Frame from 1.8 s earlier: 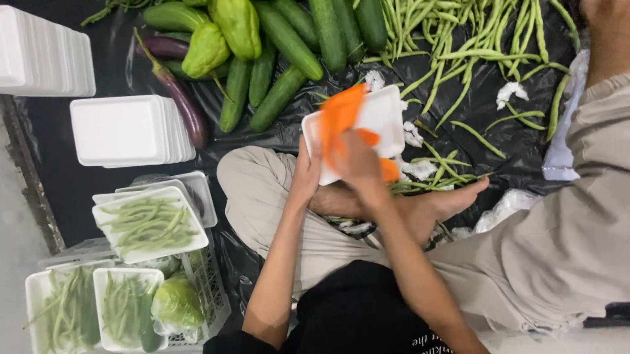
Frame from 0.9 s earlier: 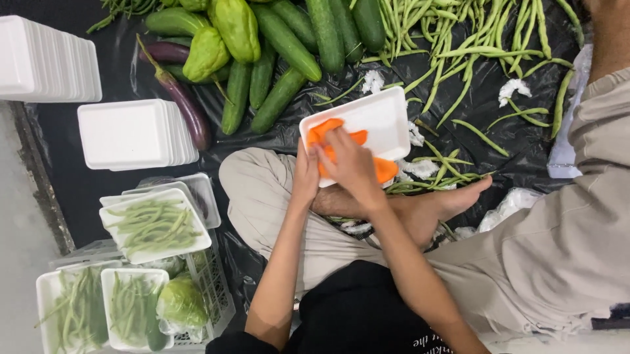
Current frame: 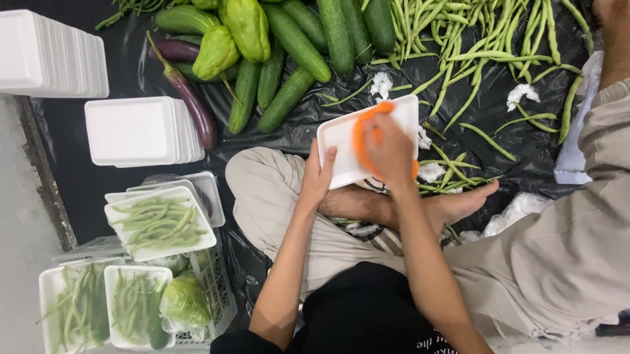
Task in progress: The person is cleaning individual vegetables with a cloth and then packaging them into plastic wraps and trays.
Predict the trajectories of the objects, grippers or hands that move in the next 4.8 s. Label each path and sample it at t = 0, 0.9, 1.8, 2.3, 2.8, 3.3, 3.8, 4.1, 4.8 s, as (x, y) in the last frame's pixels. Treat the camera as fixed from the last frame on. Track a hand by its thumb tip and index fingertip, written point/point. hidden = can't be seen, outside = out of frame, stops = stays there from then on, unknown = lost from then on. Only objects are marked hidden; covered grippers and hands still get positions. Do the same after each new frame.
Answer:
white foam tray: (366, 142) (360, 140) (352, 127) (350, 127) (354, 128) (351, 129) (359, 138) (357, 130) (357, 131)
orange cloth: (376, 140) (393, 132) (362, 155) (392, 145) (350, 177) (349, 172) (333, 150) (359, 181) (374, 188)
left hand: (331, 148)/(331, 137) (329, 145)/(317, 129) (315, 142)/(301, 127) (312, 141)/(299, 126) (311, 142)/(302, 127) (311, 143)/(305, 127) (307, 146)/(309, 125) (306, 141)/(302, 124) (308, 142)/(307, 128)
right hand: (367, 127)/(369, 130) (392, 113)/(393, 125) (348, 152)/(349, 148) (381, 135)/(388, 139) (340, 166)/(343, 163) (333, 166)/(338, 162) (318, 133)/(322, 129) (324, 174)/(325, 170) (344, 182)/(346, 176)

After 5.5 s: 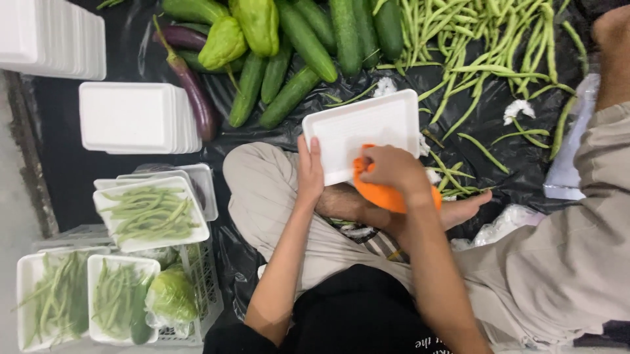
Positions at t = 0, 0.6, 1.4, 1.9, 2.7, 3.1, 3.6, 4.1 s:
white foam tray: (361, 136) (359, 135) (360, 138) (361, 143) (355, 137) (363, 130) (368, 138) (322, 114)
orange cloth: (386, 187) (402, 175) (358, 178) (396, 141) (404, 108) (342, 155) (419, 171) (417, 178)
left hand: (314, 139)/(321, 132) (312, 140)/(322, 137) (317, 141)/(325, 138) (320, 143)/(328, 138) (312, 140)/(323, 135) (313, 138)/(310, 130) (322, 134)/(325, 121) (277, 116)/(261, 108)
right hand: (363, 175)/(371, 168) (380, 162)/(387, 157) (345, 165)/(347, 157) (416, 104)/(413, 108) (378, 120)/(382, 105) (330, 155)/(330, 141) (409, 135)/(418, 135) (445, 150)/(438, 146)

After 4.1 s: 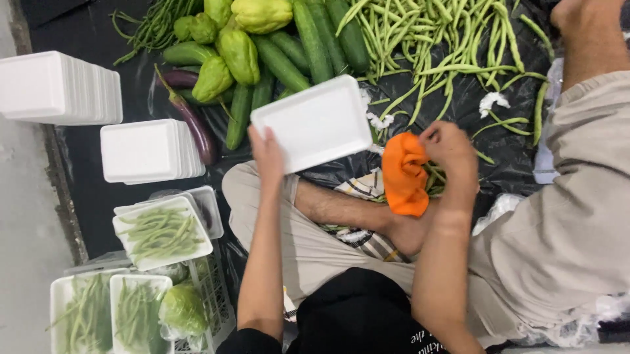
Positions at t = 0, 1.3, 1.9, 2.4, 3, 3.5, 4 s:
white foam tray: (311, 124) (345, 145) (341, 134) (341, 129) stops
orange cloth: (405, 173) (410, 159) stops
bunch of loose green beans: (438, 34) (438, 34) (438, 34) (438, 34) (424, 46) (430, 51) (429, 52)
left hand: (268, 127)/(255, 123) (303, 131)/(297, 126) (292, 117)/(288, 115) (295, 114)/(295, 117) (301, 127)/(301, 122) (371, 85)/(364, 77) (405, 81)/(401, 71)
right hand: (429, 145)/(423, 142) (369, 109)/(364, 92) (413, 106)/(414, 109) unknown

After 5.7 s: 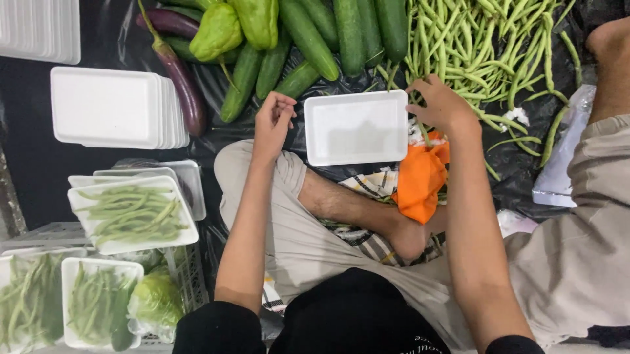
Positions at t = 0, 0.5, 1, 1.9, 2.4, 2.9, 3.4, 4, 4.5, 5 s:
large green cucumber: (392, 22) (392, 22) (392, 22) (392, 22) (392, 15) (426, 63) (407, 159) (421, 163) (408, 173) (344, 140)
left hand: (290, 105)/(294, 103) (292, 105)/(297, 103) (275, 93)/(283, 84) (301, 97)/(300, 112) (300, 98)/(299, 113) (299, 94)/(299, 110) (298, 96)/(300, 114) (297, 97)/(298, 116) (322, 123)/(371, 124) (302, 118)/(345, 111)
right hand: (410, 108)/(411, 94) (372, 95)/(369, 88) (334, 103)/(330, 103) (384, 60)/(401, 43) (384, 31)/(404, 14) (387, 117)/(391, 74) (375, 165)/(389, 142) (445, 134)/(399, 115) (397, 218)/(358, 171) (395, 138)/(377, 141)

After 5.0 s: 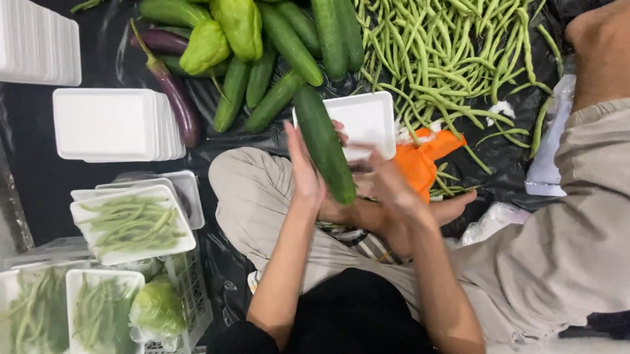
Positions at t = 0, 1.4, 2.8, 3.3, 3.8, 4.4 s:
orange cloth: (420, 161) (418, 168) (328, 135) (348, 134) (375, 152) (364, 152)
large green cucumber: (324, 144) (325, 155) (316, 143) (328, 157) (334, 166) (330, 159)
left hand: (283, 125)/(323, 116) (326, 141)/(341, 141) (300, 124)/(319, 135) (321, 131)/(339, 162) (333, 136)/(341, 178) (325, 128)/(343, 168)
right hand: (374, 140)/(360, 144) (394, 187)/(407, 159) (303, 149)/(303, 122) (344, 100)/(339, 109) (355, 109)/(365, 135) (371, 98)/(374, 130)

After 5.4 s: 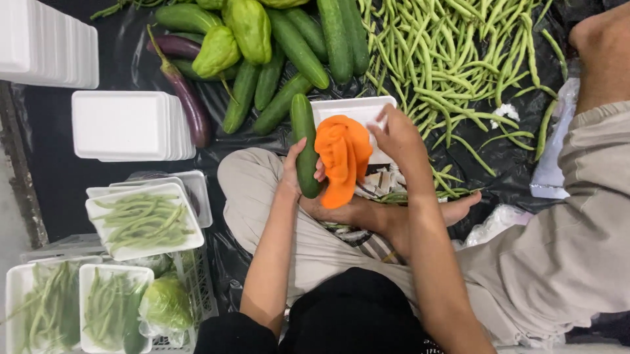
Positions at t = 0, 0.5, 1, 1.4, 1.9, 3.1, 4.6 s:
orange cloth: (342, 155) (342, 155) (345, 162) (365, 112) (339, 129) (343, 130) (345, 138)
large green cucumber: (305, 146) (308, 145) (313, 146) (326, 141) (329, 153) (333, 159) (333, 161)
white tissue scrap: (378, 126) (416, 107) (425, 118) stops
left hand: (301, 134)/(318, 161) (303, 137)/(319, 160) (309, 137)/(328, 156) (308, 129)/(336, 140) (329, 142)/(334, 141) (319, 150)/(336, 156) (328, 153)/(342, 162)
right hand: (368, 127)/(378, 124) (418, 122)/(422, 115) (315, 156)/(330, 140) (396, 99)/(376, 85) (335, 122)/(365, 91) (379, 110)/(368, 90) (354, 134)/(357, 132)

